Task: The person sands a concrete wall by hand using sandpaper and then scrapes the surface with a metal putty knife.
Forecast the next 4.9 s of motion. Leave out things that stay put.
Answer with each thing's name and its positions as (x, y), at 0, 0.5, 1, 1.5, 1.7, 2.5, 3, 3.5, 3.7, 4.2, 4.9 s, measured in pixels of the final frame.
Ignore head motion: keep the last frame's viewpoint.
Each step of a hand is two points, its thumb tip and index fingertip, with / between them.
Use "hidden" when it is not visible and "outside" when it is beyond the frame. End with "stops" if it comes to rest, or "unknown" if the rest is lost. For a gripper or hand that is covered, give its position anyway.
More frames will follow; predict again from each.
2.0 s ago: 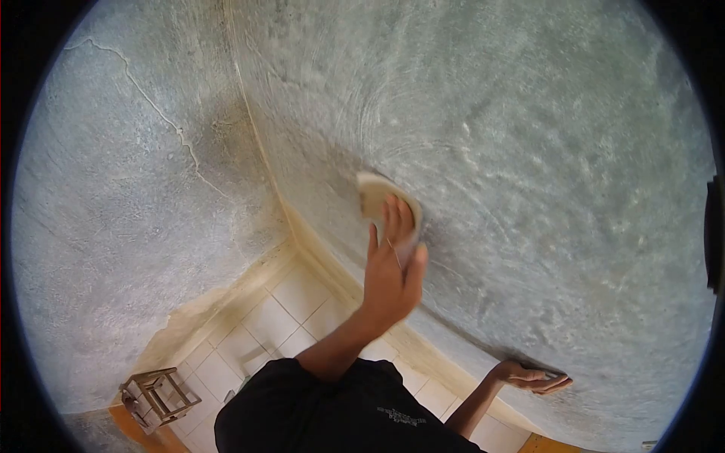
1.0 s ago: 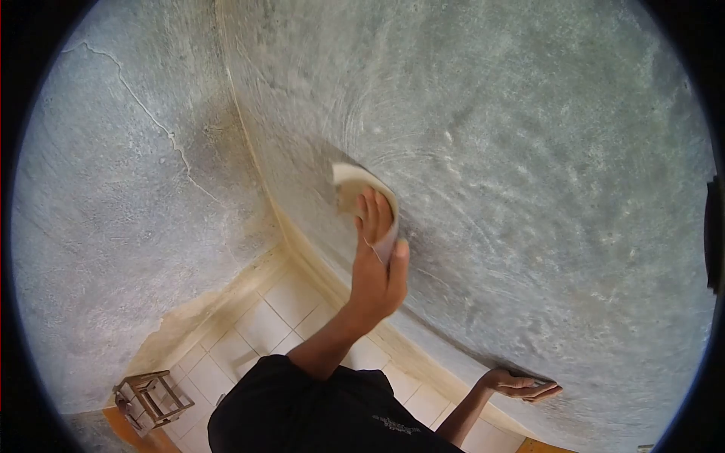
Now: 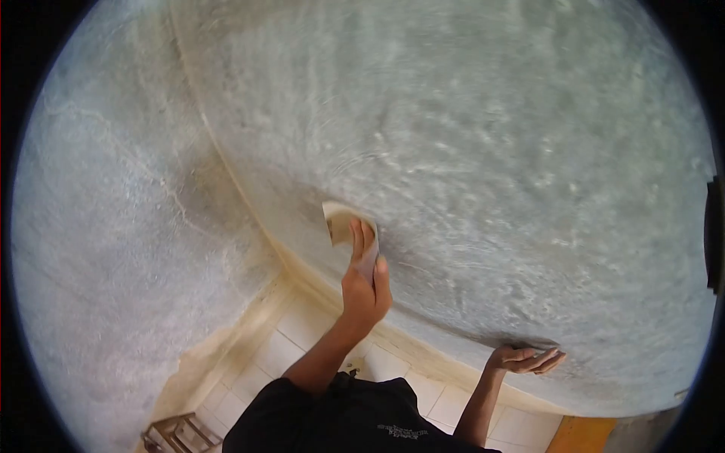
folded sheet of sandpaper: (353, 231) (366, 245) (366, 240) (308, 200) (279, 213) (257, 201) (258, 212) (268, 217) (266, 190) (228, 161) (224, 149)
left hand: (380, 261)/(367, 230) (386, 267)/(370, 239) (392, 272)/(379, 238) (336, 231)/(321, 198) (297, 220)/(289, 206) (272, 207)/(270, 195) (262, 209)/(269, 206) (260, 209)/(272, 205) (270, 205)/(262, 187) (250, 170)/(251, 154) (248, 159)/(244, 142)
right hand: (534, 351)/(558, 348) (406, 300)/(429, 279) (413, 290)/(442, 269) (410, 275)/(451, 272) (410, 272)/(457, 274) unknown

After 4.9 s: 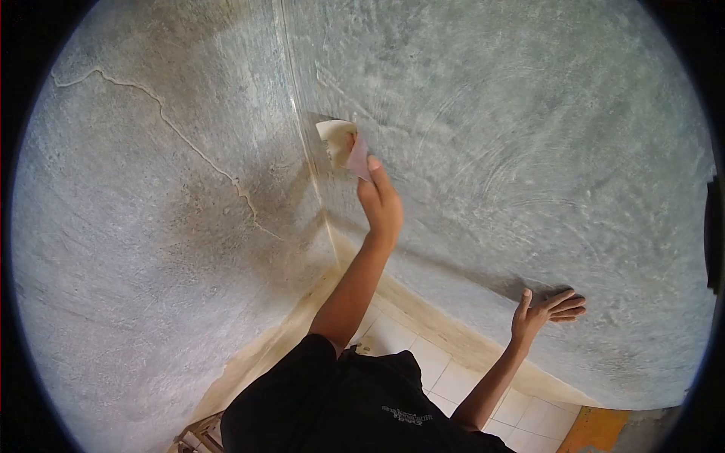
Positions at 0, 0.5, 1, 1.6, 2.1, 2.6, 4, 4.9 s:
folded sheet of sandpaper: (346, 147) (345, 212) (358, 224) (373, 237) (375, 245) (364, 245) (354, 239) (356, 238)
left hand: (385, 165)/(369, 141) (351, 207)/(358, 208) (369, 217)/(370, 219) (394, 240)/(377, 229) (391, 255)/(379, 241) (373, 251)/(367, 240) (360, 244)/(357, 238) (359, 239)/(359, 233)

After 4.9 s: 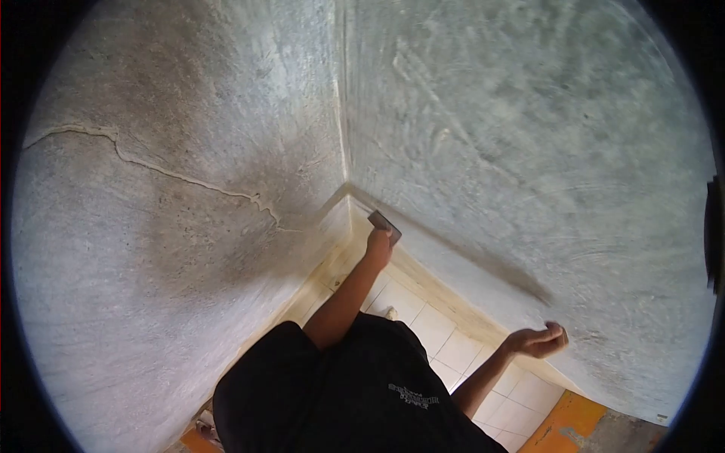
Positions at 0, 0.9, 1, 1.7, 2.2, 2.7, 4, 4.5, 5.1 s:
folded sheet of sandpaper: (385, 226) (377, 216) (386, 221) (381, 220) (384, 223) (384, 219) (364, 209) stops
left hand: (389, 229)/(389, 220) (384, 218)/(383, 210) (393, 223)/(392, 212) (386, 221)/(386, 216) (390, 225)/(389, 215) (394, 222)/(392, 210) (371, 214)/(370, 204) (367, 209)/(368, 198) (367, 209)/(366, 197)
right hand: (559, 333)/(554, 325) (550, 277)/(507, 280) stops

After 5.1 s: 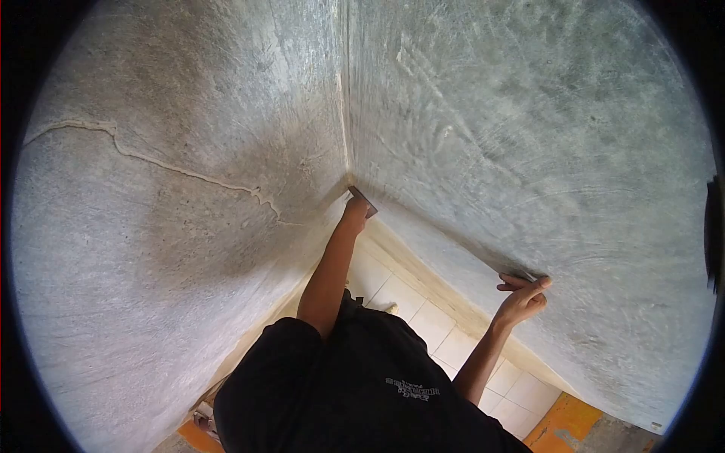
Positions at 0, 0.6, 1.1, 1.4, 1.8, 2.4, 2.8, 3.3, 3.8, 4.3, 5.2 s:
folded sheet of sandpaper: (362, 200) (361, 196) (365, 201) (358, 169) (407, 158) (385, 223) (386, 207) (394, 219) (410, 233) (415, 241) (418, 240)
left hand: (369, 204)/(369, 192) (370, 200)/(371, 184) (374, 202)/(374, 188) (386, 187)/(381, 167) (422, 206)/(411, 152) (391, 221)/(389, 215) (407, 223)/(400, 208) (406, 227)/(397, 216) (419, 239)/(420, 232) (424, 247)/(424, 239) (429, 244)/(425, 231)
right hand: (550, 281)/(505, 279) (548, 280)/(505, 280) (547, 281)/(504, 279) (551, 288)/(504, 278) (550, 287)/(503, 278) (550, 287)/(504, 277) (548, 286)/(503, 277) (550, 288)/(503, 278) (550, 292)/(504, 277) (554, 324)/(539, 302) (538, 302)/(577, 331)

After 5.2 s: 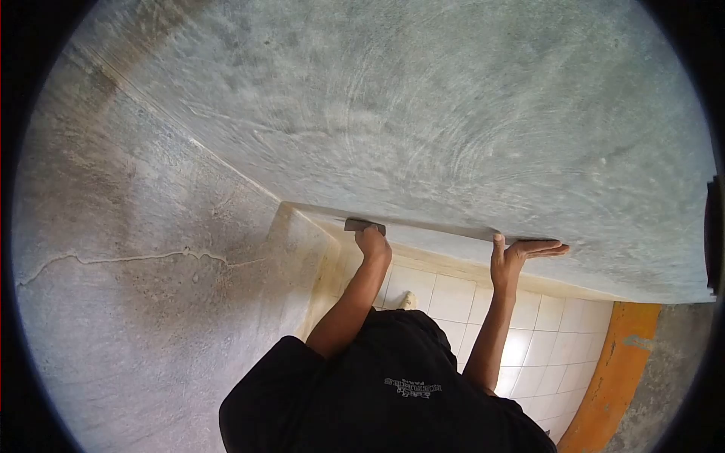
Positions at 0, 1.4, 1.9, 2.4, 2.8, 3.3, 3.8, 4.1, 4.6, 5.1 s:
folded sheet of sandpaper: (364, 226) (385, 238) (394, 238) stops
left hand: (375, 225)/(367, 215) (382, 234)/(378, 235) (390, 234)/(387, 233) (389, 236)/(389, 233) (391, 238)/(389, 235) (392, 231)/(389, 231) (396, 233)/(390, 234) (391, 230)/(386, 232) stops
right hand: (493, 231)/(559, 241) (536, 265)/(547, 250) (533, 264)/(544, 247) (540, 272)/(552, 250) (544, 277)/(554, 251) (544, 279)/(555, 253) (527, 258)/(528, 245) stops

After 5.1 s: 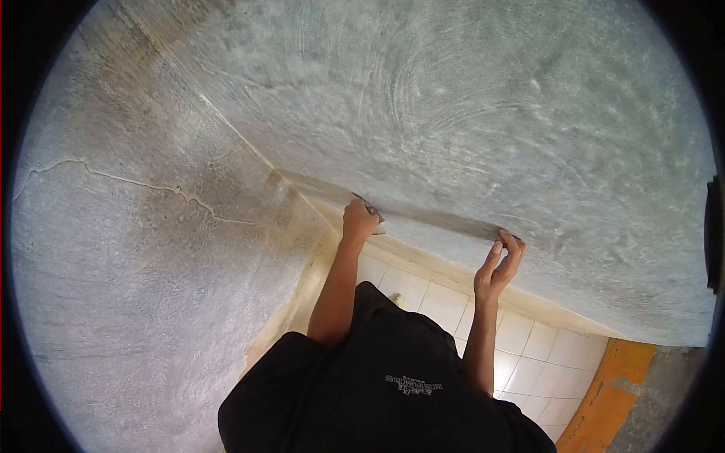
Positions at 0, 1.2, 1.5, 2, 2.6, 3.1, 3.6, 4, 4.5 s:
right hand: (500, 242)/(502, 232) (498, 244)/(501, 234) (498, 244)/(499, 233) (496, 240)/(499, 233) (495, 239)/(499, 234) (491, 238)/(494, 231) (463, 226)/(464, 217) (460, 216)/(461, 202) (457, 213)/(461, 201)

